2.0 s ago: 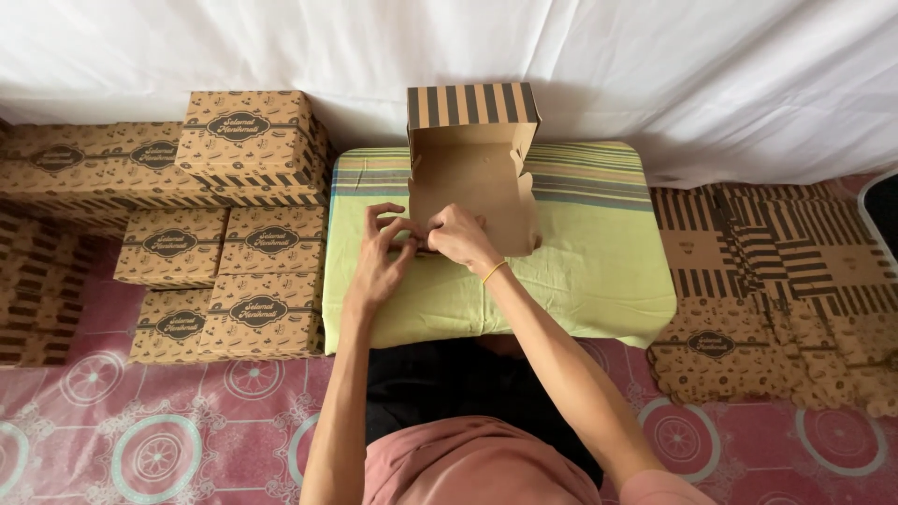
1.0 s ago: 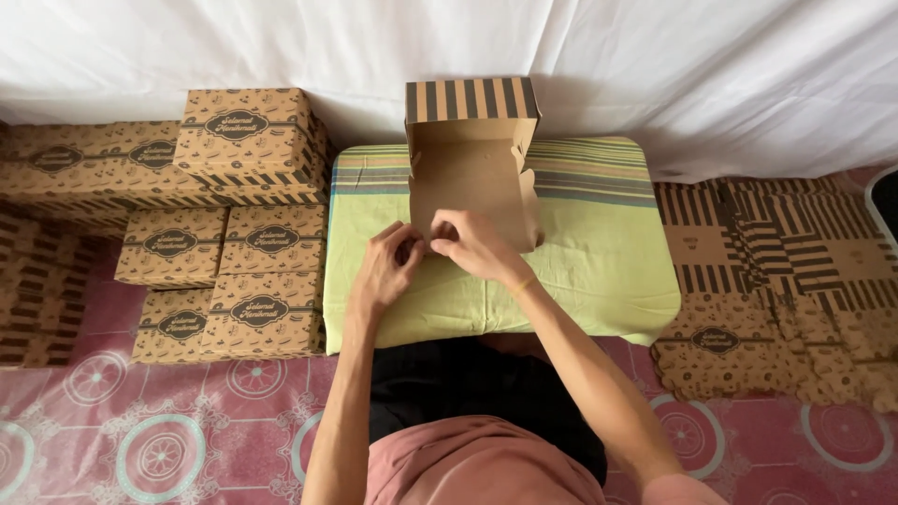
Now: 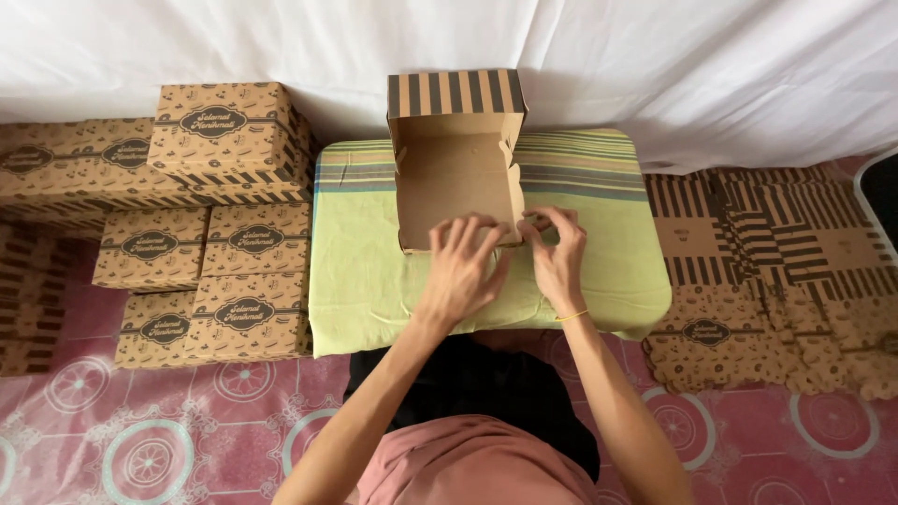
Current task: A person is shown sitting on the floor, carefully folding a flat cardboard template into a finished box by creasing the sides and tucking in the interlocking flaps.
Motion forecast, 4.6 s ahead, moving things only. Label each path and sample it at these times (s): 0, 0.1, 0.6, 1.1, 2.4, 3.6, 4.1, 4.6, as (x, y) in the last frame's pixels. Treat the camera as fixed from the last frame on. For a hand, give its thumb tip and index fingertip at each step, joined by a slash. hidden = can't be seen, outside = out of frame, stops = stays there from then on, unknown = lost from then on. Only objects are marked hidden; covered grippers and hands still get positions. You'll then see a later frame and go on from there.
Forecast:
left hand: (504, 254)/(509, 229) (515, 243)/(523, 217) stops
right hand: (515, 225)/(522, 218) (520, 227)/(521, 217) (533, 229)/(531, 210) (535, 231)/(519, 230) (528, 243)/(520, 228) (526, 237)/(521, 224) stops

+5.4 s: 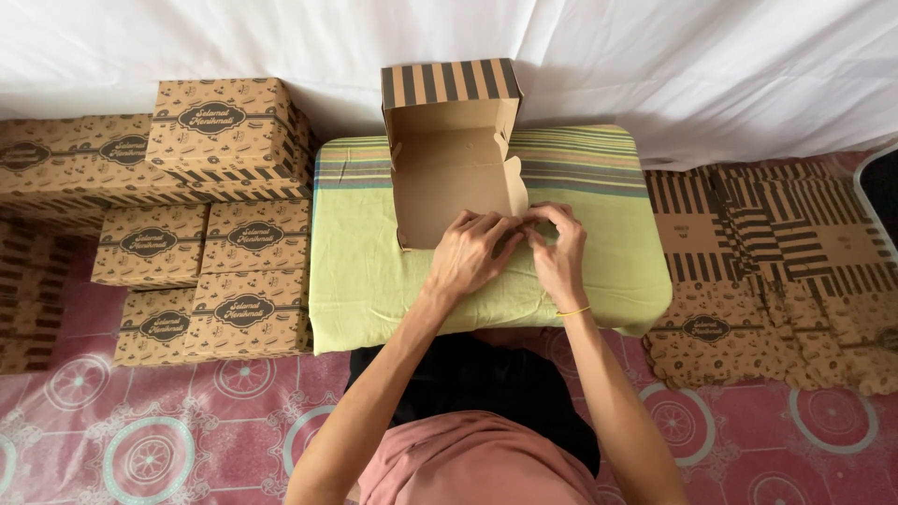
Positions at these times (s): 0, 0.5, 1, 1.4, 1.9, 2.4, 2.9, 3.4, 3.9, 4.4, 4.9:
left hand: (514, 238)/(514, 229) (514, 236)/(518, 231) (517, 239)/(520, 226) (518, 237)/(523, 221) (514, 231)/(518, 199) (508, 224)/(506, 196) (519, 226)/(523, 216) (518, 234)/(518, 223) (514, 233)/(530, 215) (514, 226)/(517, 220) (515, 222)/(516, 218)

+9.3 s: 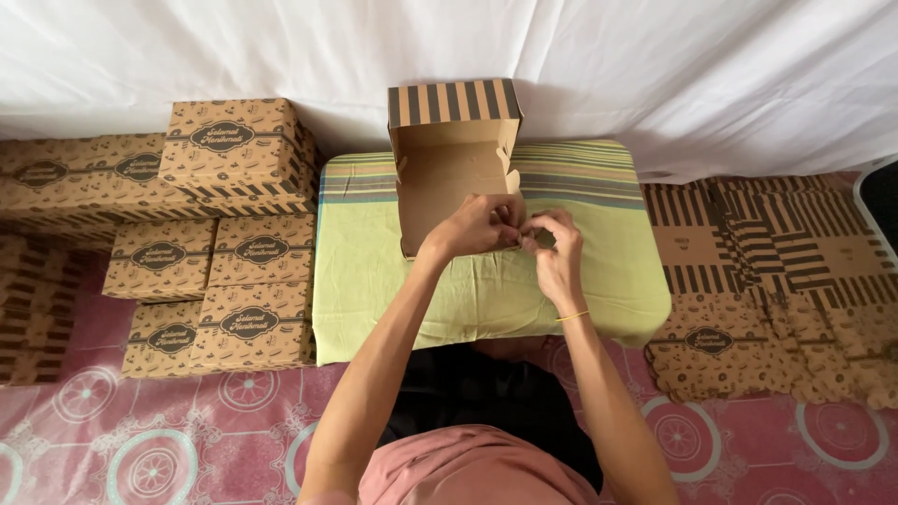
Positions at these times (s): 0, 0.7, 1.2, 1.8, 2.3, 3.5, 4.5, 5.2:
printed brown cardboard box: (455, 168) (455, 168) (454, 168) (453, 168) (452, 168) (451, 167) (467, 148) (483, 157)
left hand: (518, 242)/(516, 231) (516, 237)/(521, 226) (514, 232)/(528, 213) (516, 232)/(519, 213) (518, 238)/(515, 236) (456, 247)/(455, 249) (487, 245)/(485, 206) (439, 224)/(423, 185)
right hand: (520, 241)/(521, 233) (518, 244)/(522, 232) (517, 243)/(522, 233) (518, 240)/(522, 230) (517, 240)/(521, 229) (515, 234)/(513, 241) (523, 199)/(536, 175) (555, 83)/(524, 53)

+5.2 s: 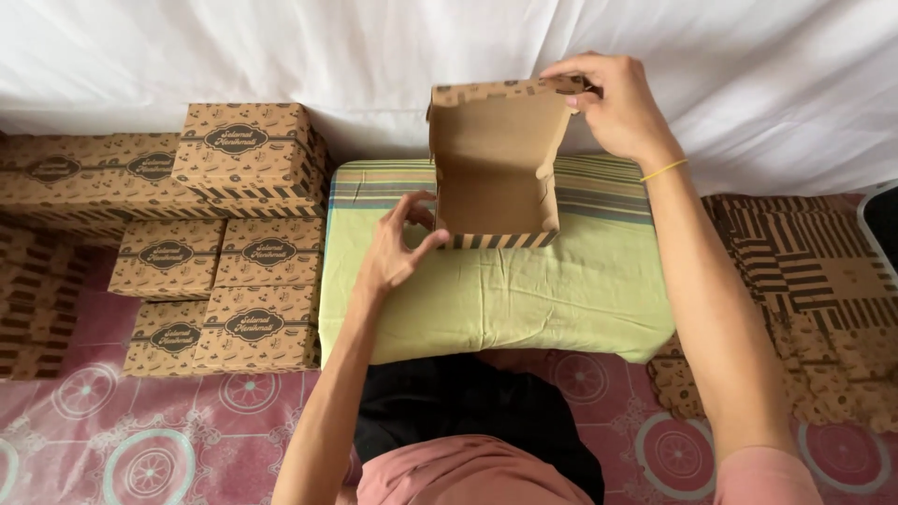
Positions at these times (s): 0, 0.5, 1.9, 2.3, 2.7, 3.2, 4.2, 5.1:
printed brown cardboard box: (498, 171) (498, 168) (488, 192) (486, 191) (490, 194) (498, 196) stops
left hand: (451, 236)/(437, 195) (450, 236)/(428, 184) (454, 235)/(445, 190) (451, 232)/(444, 192) (453, 233)/(446, 193) (456, 238)/(456, 197) (449, 237)/(457, 196) (465, 235)/(443, 181)
right hand: (574, 101)/(544, 70) (575, 93)/(563, 64) (548, 229)/(533, 197) (548, 229)/(540, 203) (550, 224)/(550, 207) (560, 231)/(558, 213) (563, 237)/(569, 218) (575, 211)/(572, 200)

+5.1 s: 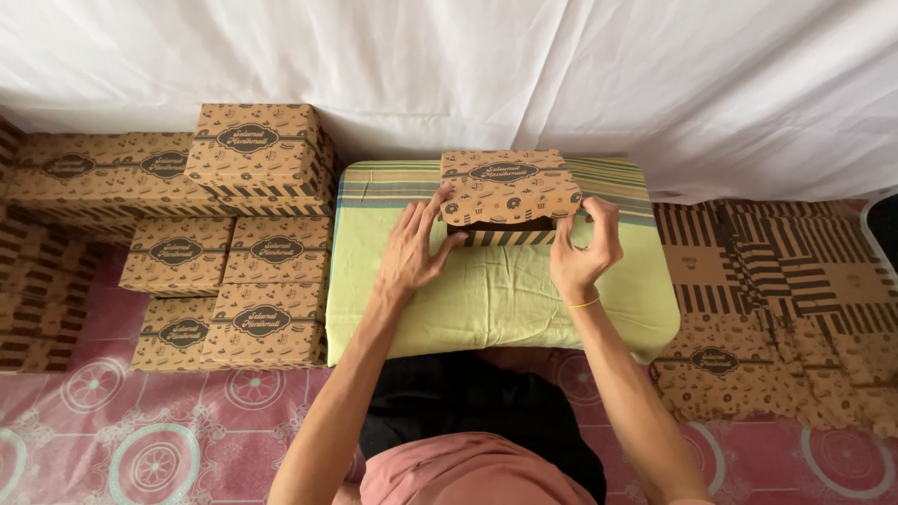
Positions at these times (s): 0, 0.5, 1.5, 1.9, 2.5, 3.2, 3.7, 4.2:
left hand: (471, 235)/(450, 181) (468, 234)/(457, 187) (458, 233)/(465, 201) (457, 230)/(459, 197) (460, 243)/(452, 209) (490, 159)/(458, 119) (467, 170)/(446, 128) (520, 252)/(484, 168)
right hand: (579, 211)/(577, 200) (581, 214)/(582, 197) (574, 231)/(570, 190) (559, 237)/(559, 203) (555, 241)/(555, 202) (550, 165)/(552, 134) (538, 179)/(557, 133) (530, 189)/(533, 145)

